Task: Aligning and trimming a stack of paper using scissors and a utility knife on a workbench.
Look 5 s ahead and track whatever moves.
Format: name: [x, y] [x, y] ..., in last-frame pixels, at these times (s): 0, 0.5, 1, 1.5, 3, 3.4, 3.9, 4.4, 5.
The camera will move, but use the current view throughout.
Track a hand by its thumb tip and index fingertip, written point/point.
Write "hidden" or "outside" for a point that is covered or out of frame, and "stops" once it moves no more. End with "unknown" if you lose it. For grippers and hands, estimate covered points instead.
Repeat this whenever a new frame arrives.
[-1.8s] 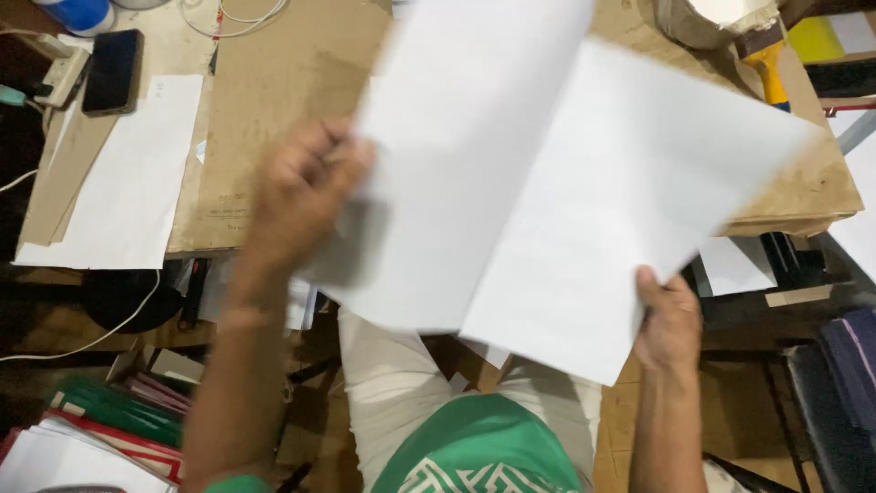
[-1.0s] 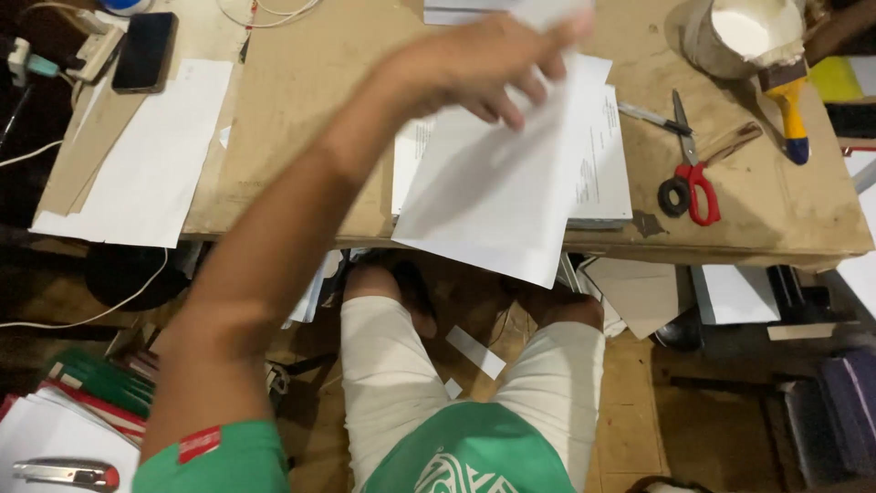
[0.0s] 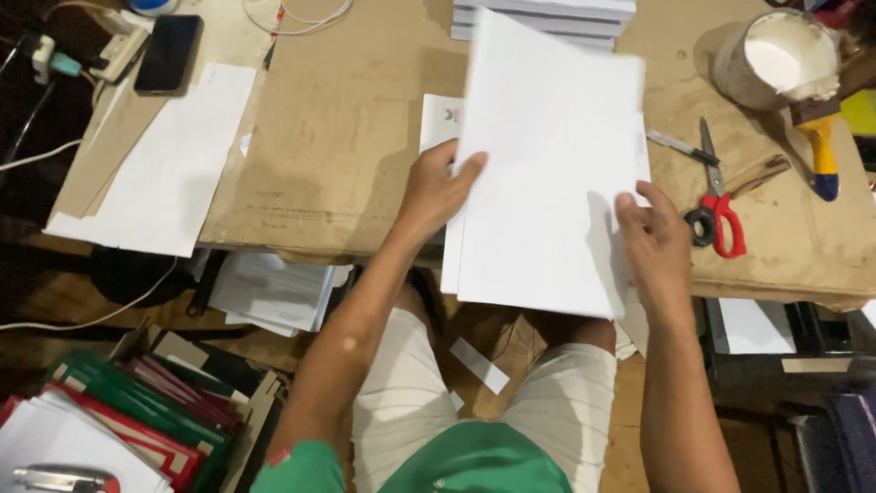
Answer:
blank white paper sheet: [550, 171] [509, 151] [535, 152] [532, 144] [534, 159] stops
blank white paper sheet: [454, 246] [498, 240] [531, 225] [526, 216] [532, 218] [526, 214] [533, 210] [539, 232] [539, 232]
left hand: [480, 153]/[481, 156] [450, 223]/[423, 213] [426, 188]/[408, 176] [409, 223]/[389, 188] [413, 224]/[393, 197] [408, 228]/[389, 200] [411, 229]/[391, 204] [416, 238]/[398, 211] [408, 241]/[394, 215]
right hand: [633, 198]/[646, 186] [632, 226]/[650, 207] [648, 199]/[661, 188] [672, 236]/[670, 221] [668, 241]/[663, 220] [669, 247]/[668, 227] [672, 240]/[665, 227] [671, 244]/[663, 236] [661, 250]/[660, 241]

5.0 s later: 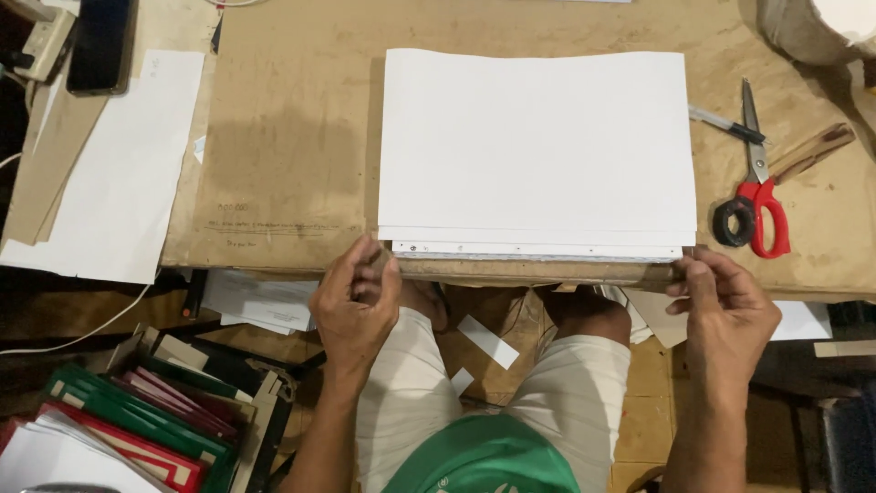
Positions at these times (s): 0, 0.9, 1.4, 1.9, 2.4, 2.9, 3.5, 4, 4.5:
stack of printed pages: [537, 252] [534, 283] stops
left hand: [392, 263]/[373, 236] [405, 299]/[388, 268] [420, 250]/[446, 234] [444, 214]/[469, 217] [480, 211]/[492, 181] [517, 241]/[520, 188] [527, 245]/[528, 179] stops
right hand: [689, 261]/[689, 249] [677, 290]/[674, 287] [524, 296]/[521, 275] [505, 384]/[515, 398] [806, 291]/[787, 312] outside/[841, 113] outside outside outside

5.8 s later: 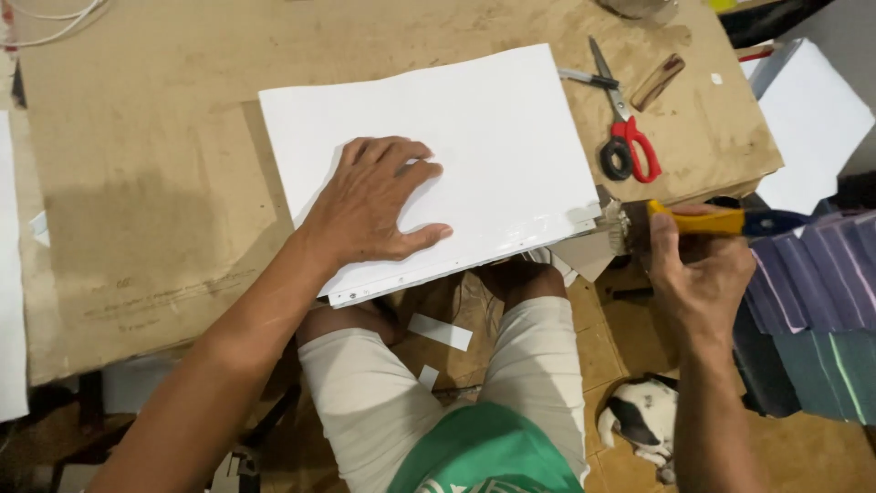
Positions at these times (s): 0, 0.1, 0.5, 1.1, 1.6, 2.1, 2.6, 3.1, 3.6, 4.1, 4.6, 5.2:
yellow and blue handled glue brush: [698, 222] [659, 241] [706, 210] [377, 339] [365, 337] [297, 373] [279, 428] [638, 240] [744, 230] [375, 349] [729, 117] [736, 54]
left hand: [444, 232]/[438, 174] [445, 231]/[438, 174] [441, 225]/[438, 174] [431, 206]/[439, 176] [421, 190]/[437, 176] [422, 189]/[438, 175] [423, 191]/[439, 173] [436, 223]/[441, 179] [439, 223]/[442, 172] [440, 216]/[441, 174] [425, 200]/[427, 176] [418, 195]/[407, 181]
right hand: [644, 221]/[657, 215] [604, 238]/[615, 228] [664, 211]/[667, 210] [376, 337]/[379, 324] [384, 334]/[373, 318] [336, 381]/[323, 365] [299, 409]/[281, 395] [597, 242]/[614, 233] [685, 219]/[690, 222] [373, 349]/[374, 327] [713, 114]/[723, 108] [564, 36]/[550, 23]

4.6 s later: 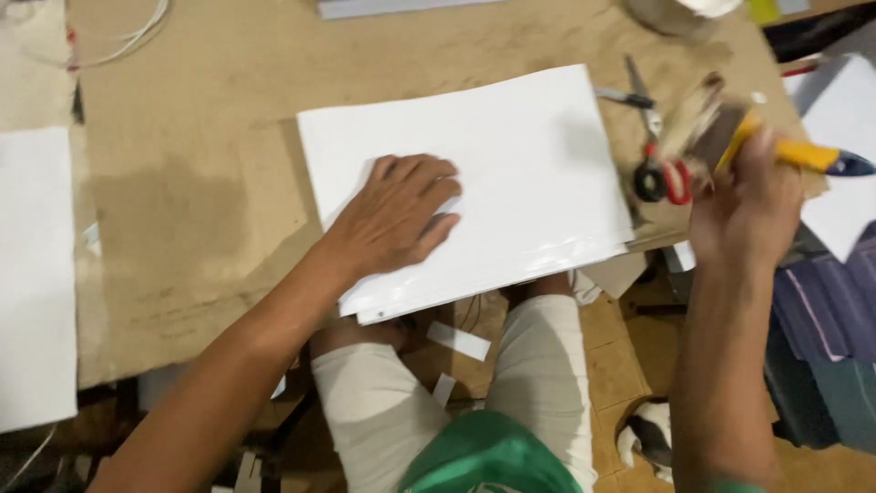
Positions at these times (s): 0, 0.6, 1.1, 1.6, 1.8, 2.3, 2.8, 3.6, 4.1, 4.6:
blank white paper sheet: [465, 181] [465, 181] [484, 177] [505, 101] [592, 70] [633, 92] [663, 109] outside [593, 318] [574, 260]
blank white paper sheet: hidden [510, 287] [510, 287] [510, 287] [483, 245] [364, 243] [60, 315] outside stops
yellow and blue handled glue brush: [766, 145] [775, 83] stops
left hand: [451, 221]/[453, 198] [444, 216]/[433, 202] [445, 215]/[436, 204] [225, 176]/[220, 156] [359, 227]/[272, 184] [223, 228]/[190, 204] outside [627, 389]/[640, 400] [467, 278]/[432, 285] [297, 186]/[253, 263]
right hand: [749, 140]/[759, 133] [594, 60]/[580, 46] [590, 112]/[603, 88] [616, 120]/[613, 116] [667, 133]/[658, 125] unknown

